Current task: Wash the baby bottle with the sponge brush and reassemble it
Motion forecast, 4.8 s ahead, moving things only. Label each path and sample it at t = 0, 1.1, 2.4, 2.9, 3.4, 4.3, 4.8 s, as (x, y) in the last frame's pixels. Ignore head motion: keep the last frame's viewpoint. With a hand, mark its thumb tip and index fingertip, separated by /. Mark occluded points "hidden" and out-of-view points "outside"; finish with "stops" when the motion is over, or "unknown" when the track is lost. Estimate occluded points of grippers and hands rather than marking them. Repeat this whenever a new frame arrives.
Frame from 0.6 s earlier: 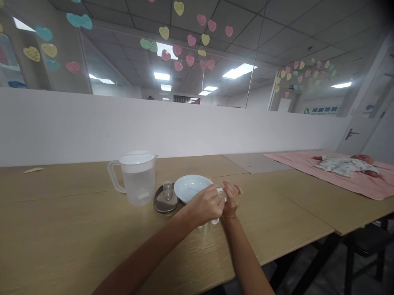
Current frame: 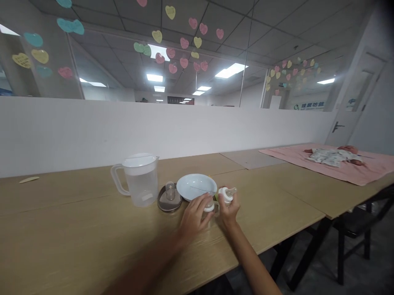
clear baby bottle with white handles: (208, 215) (196, 215) stops
white screw collar ring: (225, 196) (203, 203) (201, 199) stops
clear silicone nipple: (231, 192) (207, 199) (202, 194) stops
left hand: (211, 215)/(213, 200) (201, 215)/(201, 200) (204, 216)/(194, 194) (206, 213)/(195, 197) (204, 214)/(198, 199) (205, 215)/(194, 197) (174, 191)/(175, 185)
right hand: (220, 195)/(224, 189) (198, 204)/(200, 196) (199, 204)/(201, 194) (209, 201)/(203, 198) (206, 205)/(202, 199) (200, 201)/(200, 197) (200, 203)/(199, 199)

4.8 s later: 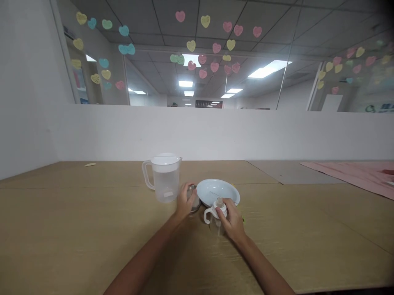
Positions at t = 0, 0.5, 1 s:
clear bottle cap: (191, 194) (204, 197) (221, 201)
left hand: (193, 192)/(194, 185) (189, 193)/(190, 188) (223, 205)/(227, 198)
right hand: (218, 209)/(218, 205) (218, 209)/(218, 202) (216, 210)/(229, 191)

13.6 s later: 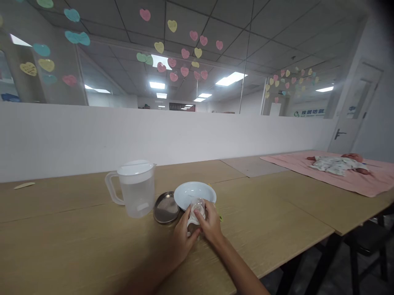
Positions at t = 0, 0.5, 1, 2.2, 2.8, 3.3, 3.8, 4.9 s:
white screw collar ring: (197, 214) (197, 214) (197, 214) (196, 212) (196, 212) (195, 211) (199, 205) (219, 190)
clear silicone nipple: (198, 206) (197, 207) (196, 207) (195, 206) (195, 205) (194, 205) (200, 204) (223, 187)
clear bottle cap: (198, 206) (207, 182) (203, 199) hidden hidden hidden hidden (192, 200)
right hand: (196, 211)/(197, 203) (208, 190)/(211, 179) (206, 203)/(198, 195) (194, 215)/(195, 197) (208, 202)/(207, 190) (206, 206)/(204, 193) (197, 210)/(199, 198) (219, 187)/(220, 188)

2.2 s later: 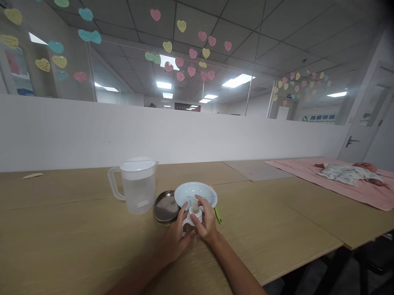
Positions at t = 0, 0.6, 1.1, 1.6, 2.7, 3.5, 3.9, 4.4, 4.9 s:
white screw collar ring: (196, 213) (195, 213) (195, 212) (200, 206) (220, 192) (205, 198) (212, 197) (215, 205) (211, 202)
clear silicone nipple: (195, 206) (195, 206) (194, 206) (200, 206) (225, 189) (217, 194) (212, 197) (213, 204) hidden
left hand: (196, 229)/(188, 203) (196, 229)/(189, 205) (195, 229)/(189, 205) (195, 229)/(189, 206) (195, 230)/(191, 208) (196, 230)/(192, 209) (192, 233)/(195, 206) (218, 204)/(214, 209) (207, 200)/(212, 202)
right hand: (194, 216)/(196, 197) (209, 204)/(208, 191) (206, 208)/(205, 194) (197, 211)/(200, 199) (221, 189)/(222, 190) (205, 198)/(204, 193) (203, 198)/(214, 194) (208, 204)/(216, 195) (203, 204)/(210, 194)

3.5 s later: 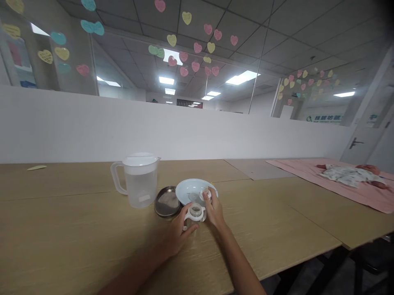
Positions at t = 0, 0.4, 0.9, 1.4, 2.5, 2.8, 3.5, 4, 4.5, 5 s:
white screw collar ring: (206, 194) (213, 194) (216, 201) (212, 198) (208, 198) (206, 199) (207, 200) (208, 200) (204, 200) (204, 200)
clear silicone nipple: (217, 191) (213, 193) (214, 200) hidden (194, 195) stops
translucent lidded water pitcher: (142, 179) (142, 179) (142, 179) (142, 179) (142, 179) (142, 179) (144, 178) (153, 173) (165, 173) (164, 173)
left hand: (196, 225)/(193, 204) (193, 227)/(196, 202) (220, 200)/(215, 205) (208, 196)/(214, 198) (186, 177)/(181, 176) (149, 155)/(145, 155) (156, 167)/(124, 156) (163, 176)/(149, 151) (174, 186)/(174, 158) (173, 186)/(174, 157)
right hand: (205, 194)/(205, 189) (204, 194)/(215, 191) (209, 200)/(217, 192) (204, 200)/(212, 191) (204, 196)/(207, 194) (202, 197)/(206, 196) (202, 198)/(205, 198) (205, 196)/(206, 197) (205, 196)/(206, 198) (214, 194)/(216, 190)

